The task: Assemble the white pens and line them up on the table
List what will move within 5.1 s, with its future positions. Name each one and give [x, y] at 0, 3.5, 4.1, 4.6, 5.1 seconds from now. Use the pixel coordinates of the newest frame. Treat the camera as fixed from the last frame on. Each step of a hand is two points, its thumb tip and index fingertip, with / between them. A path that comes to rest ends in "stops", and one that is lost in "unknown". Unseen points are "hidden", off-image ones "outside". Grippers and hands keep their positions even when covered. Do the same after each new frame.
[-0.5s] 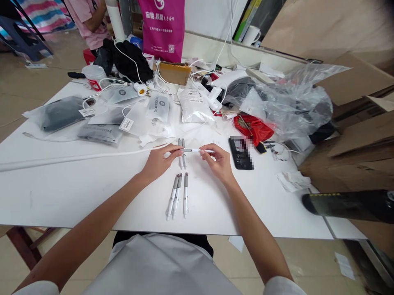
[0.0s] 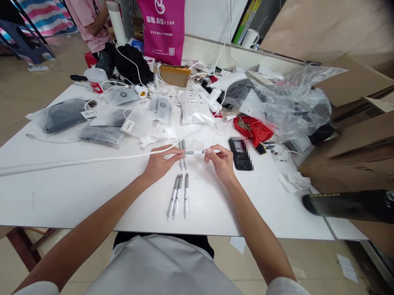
white pen with grey grip: [172, 196] [172, 196] [177, 185] [176, 187] [180, 166]
left hand: [186, 156]/[187, 152] [188, 217]/[192, 210] [173, 191]/[176, 186] [172, 192]/[174, 188] [185, 160]/[183, 158]
right hand: [207, 149]/[207, 154] [207, 148]/[203, 146] [189, 168]/[186, 151] [187, 172]/[186, 155] [185, 172]/[184, 156]

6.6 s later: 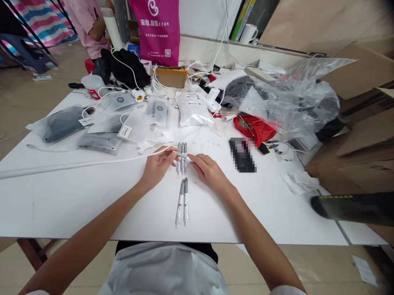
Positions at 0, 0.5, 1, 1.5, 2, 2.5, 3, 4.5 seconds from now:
left hand: [178, 152]/[179, 152] [179, 159]/[178, 159] [178, 160]/[183, 160] [177, 157]/[177, 163] [179, 160]/[175, 169] [178, 159]/[175, 167] [178, 159]/[179, 159] [182, 163]/[179, 161]
right hand: [193, 164]/[184, 155] [194, 164]/[187, 159] [194, 163]/[188, 160] [193, 163]/[189, 161] [194, 163]/[190, 163] [191, 164]/[187, 161] [196, 160]/[193, 158] [196, 160]/[192, 160]

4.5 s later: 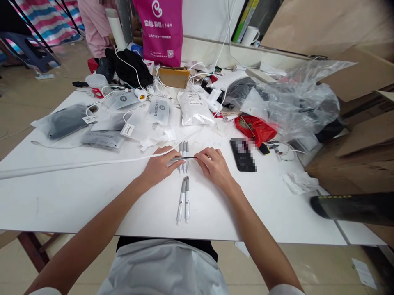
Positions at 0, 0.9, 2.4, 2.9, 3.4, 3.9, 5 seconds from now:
right hand: [198, 159]/[193, 158] [203, 156]/[200, 154] [195, 162]/[191, 160] [196, 162]/[191, 160] [196, 160]/[205, 150] [205, 155]/[212, 145] [205, 154]/[213, 146]

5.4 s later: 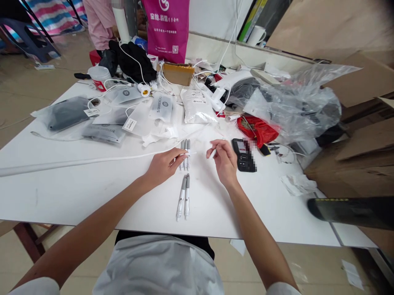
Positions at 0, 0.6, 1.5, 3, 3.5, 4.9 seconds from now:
white pen with grey grip: [211, 154] [214, 154] [205, 157] [204, 152] [194, 157] [181, 150]
left hand: [185, 157]/[187, 155] [184, 157]/[186, 155] [187, 161]/[188, 158] [185, 158]/[188, 157] [187, 160]/[188, 159] [183, 151]/[193, 150]
right hand: [218, 145]/[212, 143] [206, 151]/[206, 152] [197, 158]/[196, 157] [210, 146]/[204, 145] [198, 155]/[200, 153] [233, 172]/[246, 163]

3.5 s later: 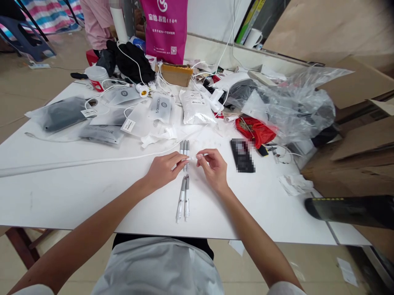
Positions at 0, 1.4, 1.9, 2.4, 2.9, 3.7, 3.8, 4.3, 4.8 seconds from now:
white pen with grey grip: [194, 158] [181, 152] [185, 154] [188, 160] [189, 160] [189, 166] [189, 166] stops
left hand: [186, 162]/[188, 161] [183, 152]/[193, 151] [187, 156]/[196, 156] [189, 163]/[197, 159] [190, 164]/[198, 158] [191, 170]/[190, 166] [191, 169]/[189, 167] [185, 164]/[195, 160] [187, 163]/[189, 162]
right hand: [198, 157]/[200, 154] [232, 173]/[245, 165] [234, 171]/[248, 165] [229, 171]/[241, 162] [228, 167]/[244, 156] [196, 168]/[191, 165] [195, 168]/[191, 165] [197, 167]/[193, 163] [197, 167]/[194, 163]

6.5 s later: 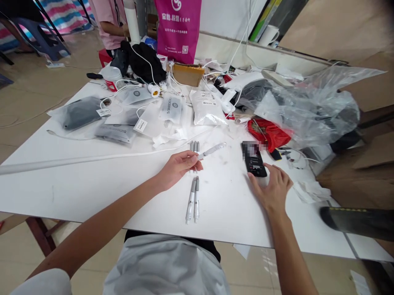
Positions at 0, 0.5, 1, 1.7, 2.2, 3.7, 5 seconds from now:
white pen with grey grip: [208, 152] [207, 149] [206, 146] [248, 152] [275, 156] [223, 168] [209, 159]
left hand: [200, 158]/[199, 162] [198, 156]/[198, 162] [197, 154]/[194, 163] [237, 160]/[234, 165] [263, 160]/[260, 165] [211, 167]/[210, 172] [202, 160]/[199, 161]
right hand: [250, 173]/[263, 163] [254, 174]/[266, 167] [253, 170]/[258, 164] [249, 172]/[261, 163] [251, 174]/[270, 162] [229, 174]/[228, 171] [216, 165]/[216, 160]

